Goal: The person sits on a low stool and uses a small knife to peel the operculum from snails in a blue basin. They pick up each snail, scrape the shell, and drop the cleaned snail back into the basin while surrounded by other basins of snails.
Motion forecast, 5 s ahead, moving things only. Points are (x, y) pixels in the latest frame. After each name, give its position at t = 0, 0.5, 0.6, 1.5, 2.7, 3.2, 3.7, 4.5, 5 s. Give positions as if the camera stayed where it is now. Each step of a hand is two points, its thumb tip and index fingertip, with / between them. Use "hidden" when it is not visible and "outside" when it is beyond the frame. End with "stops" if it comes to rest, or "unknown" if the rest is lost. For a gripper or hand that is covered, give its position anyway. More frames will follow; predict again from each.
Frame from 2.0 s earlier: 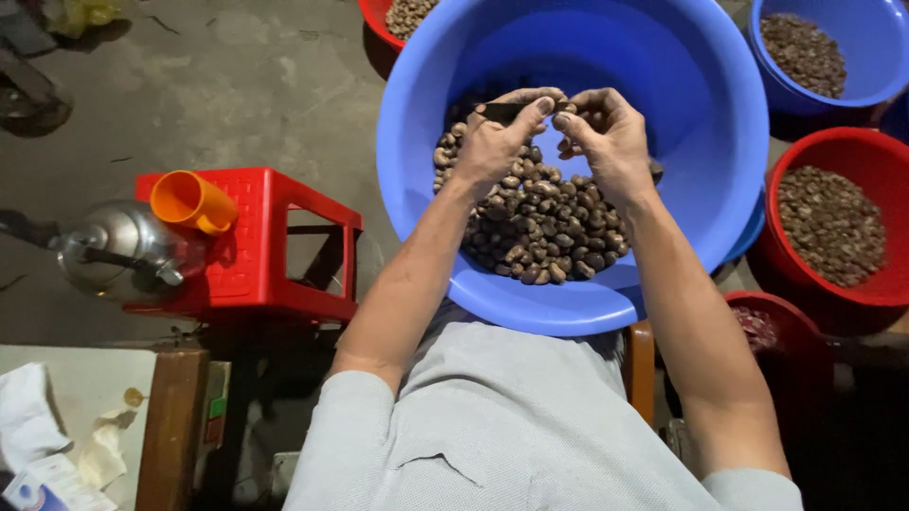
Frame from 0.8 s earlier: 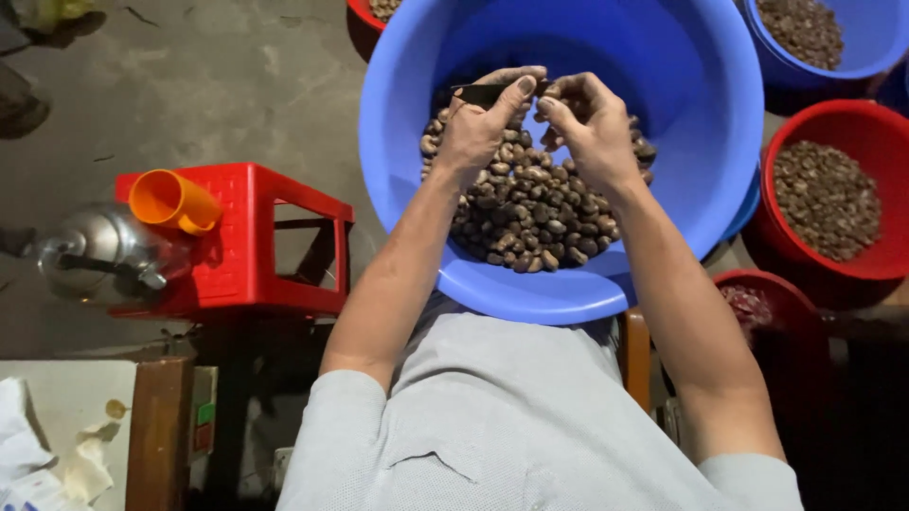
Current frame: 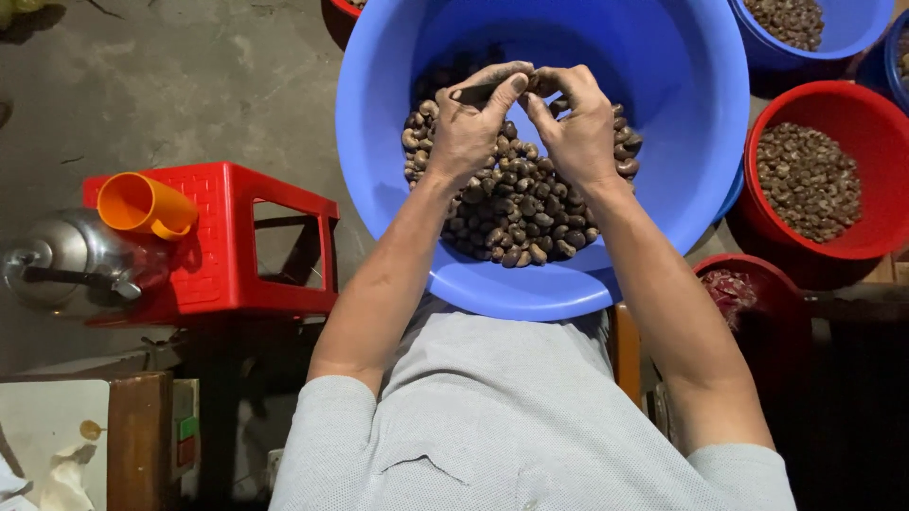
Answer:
small black knife: (479, 94) (472, 97) (468, 96) (459, 88) (472, 101) (475, 101) (477, 100) stops
small brown snail: (533, 82) (536, 83) (563, 77) hidden hidden hidden hidden hidden hidden
left hand: (523, 85)/(528, 70) (521, 86)/(529, 75) (514, 81)/(521, 74) (504, 74)/(509, 68) (522, 92)/(530, 84) (522, 94)/(532, 85) (526, 95)/(530, 86) (532, 98)/(538, 85) (533, 99)/(540, 88)
right hand: (527, 98)/(534, 78) (536, 96)/(545, 77) (558, 87)/(567, 71) (522, 171)/(535, 147) (536, 107)/(535, 85) (539, 105)/(531, 84) (534, 110)/(532, 95) (538, 108)/(534, 74) (541, 107)/(526, 80)

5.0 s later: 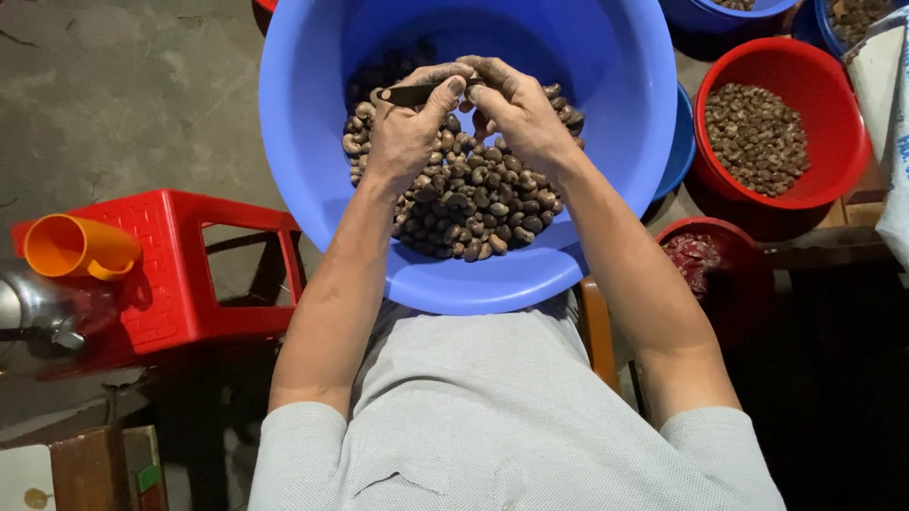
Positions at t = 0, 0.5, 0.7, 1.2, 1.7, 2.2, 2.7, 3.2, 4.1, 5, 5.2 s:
small black knife: (409, 95) (405, 95) (405, 95) (398, 91) (386, 85) (390, 80) (389, 89) (398, 91) stops
left hand: (460, 85)/(468, 73) (457, 84)/(464, 71) (457, 84)/(467, 72) (444, 76)/(452, 67) (431, 69)/(436, 64) (435, 65)/(439, 59) (428, 73)/(436, 69) (434, 77)/(442, 67) (438, 79)/(449, 69) stops
right hand: (473, 92)/(455, 66) (467, 100)/(453, 71) (468, 97)/(456, 70) (471, 95)/(461, 70) (634, 5)/(656, 18) (631, 11)/(634, 29) (466, 142)/(460, 131) (457, 106)/(456, 98) (455, 96)/(447, 67) (453, 110)/(453, 80) (454, 109)/(453, 83)

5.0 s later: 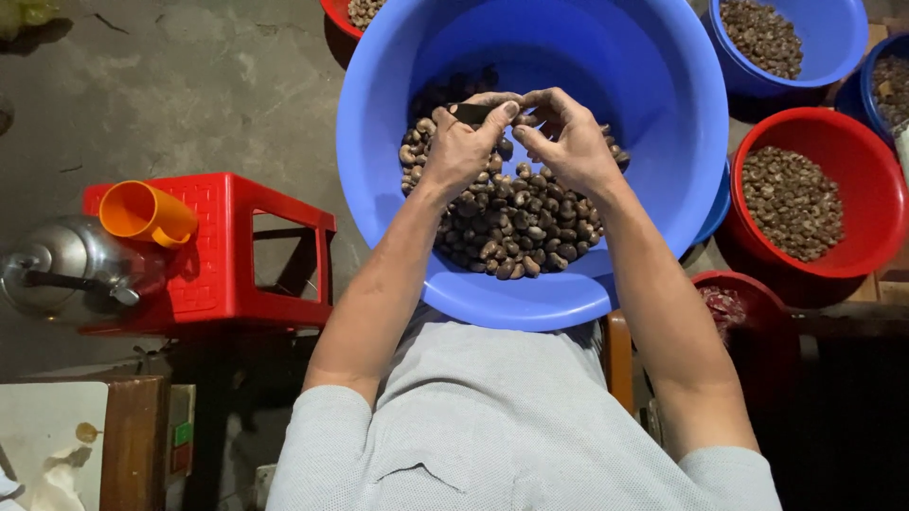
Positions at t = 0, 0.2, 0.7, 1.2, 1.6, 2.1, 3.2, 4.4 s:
small brown snail: (524, 121) (525, 120) (525, 106) (526, 105) (527, 107) (526, 108) (529, 113) (546, 101)
right hand: (517, 135)/(521, 108) (519, 134)/(521, 110) (529, 114)/(519, 106) (532, 114)/(516, 107) (526, 117)/(516, 108) (527, 120)/(522, 102) (527, 121)/(528, 99) (544, 113)/(548, 93)

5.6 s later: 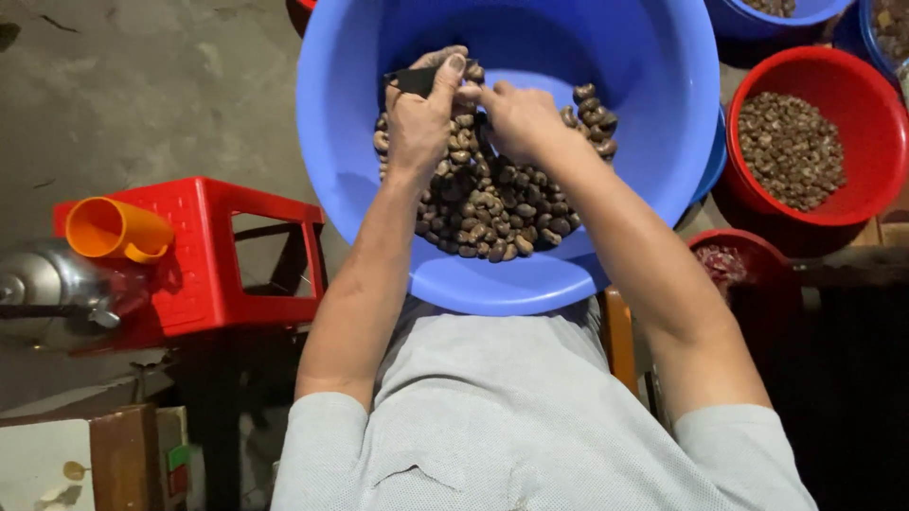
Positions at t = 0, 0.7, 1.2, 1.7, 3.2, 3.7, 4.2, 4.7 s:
small black knife: (416, 81) (439, 84) (433, 84) stops
left hand: (458, 62)/(463, 53) (476, 75)/(481, 63) stops
right hand: (493, 124)/(478, 91) (488, 86)/(484, 73) (490, 78)/(479, 66) (488, 80)/(479, 64) (490, 75)/(477, 70) (498, 74)/(483, 71) (495, 74)/(481, 66) (497, 75)/(492, 58)

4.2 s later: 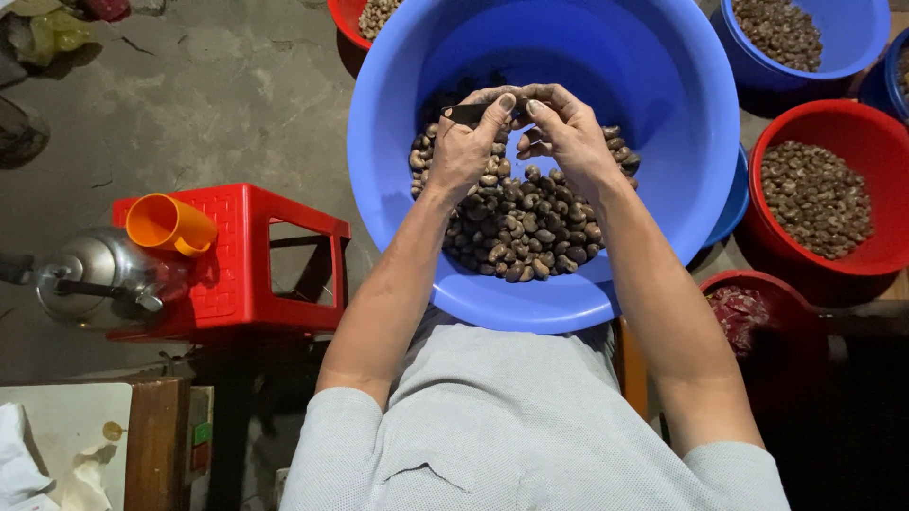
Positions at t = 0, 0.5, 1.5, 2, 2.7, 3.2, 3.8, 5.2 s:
small black knife: (470, 112) (469, 113) (468, 115) (466, 113) (467, 112) (429, 101) (295, 192) (354, 174)
large blue plastic basin: (543, 138) (543, 138) (543, 138) (543, 138) (543, 138) (543, 138) (556, 142) (587, 164)
small brown snail: (523, 104) (528, 99) (526, 105) (523, 105) (563, 92) hidden hidden hidden
left hand: (509, 102)/(517, 95) (510, 101)/(518, 96) (511, 104)/(520, 98) (509, 102)/(518, 96) (506, 102)/(511, 98) (468, 84)/(473, 77) (275, 159)/(308, 144) (380, 172)/(386, 176)
right hand: (531, 105)/(518, 98) (533, 106)/(529, 91) (534, 112)/(515, 100) (530, 109)/(514, 100) (563, 99)/(555, 86) (823, 106)/(812, 117) (689, 153)/(710, 121) (739, 200)/(740, 188)

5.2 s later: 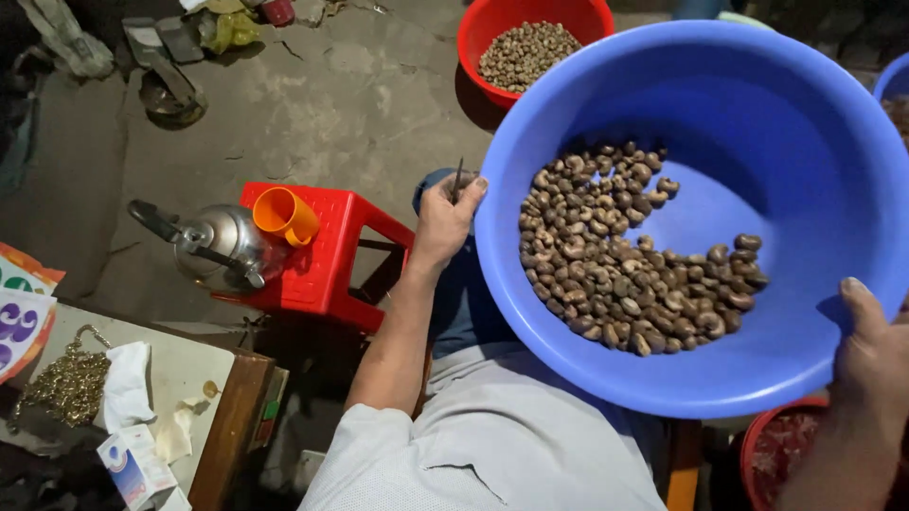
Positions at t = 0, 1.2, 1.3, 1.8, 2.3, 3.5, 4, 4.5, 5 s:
small black knife: (457, 182) (445, 204) (448, 199) (488, 121) (538, 132) (564, 180) stops
large blue plastic basin: (692, 219) (622, 172) (618, 170) (596, 206) stops
left hand: (482, 185)/(485, 189) (457, 209)/(442, 219) (454, 203)/(441, 216) (472, 83)/(510, 103) (556, 115)/(563, 125) (590, 177)/(590, 180) (584, 176)/(580, 181) (595, 183)/(597, 186) (593, 177)/(590, 188)
right hand: (855, 288)/(858, 276) (756, 207)/(779, 181) (745, 212)/(769, 187) (714, 229)/(739, 211) (593, 207)/(585, 190) (594, 195)/(594, 197) (601, 196)/(601, 199) (598, 199)/(595, 198) (602, 194)/(593, 188)

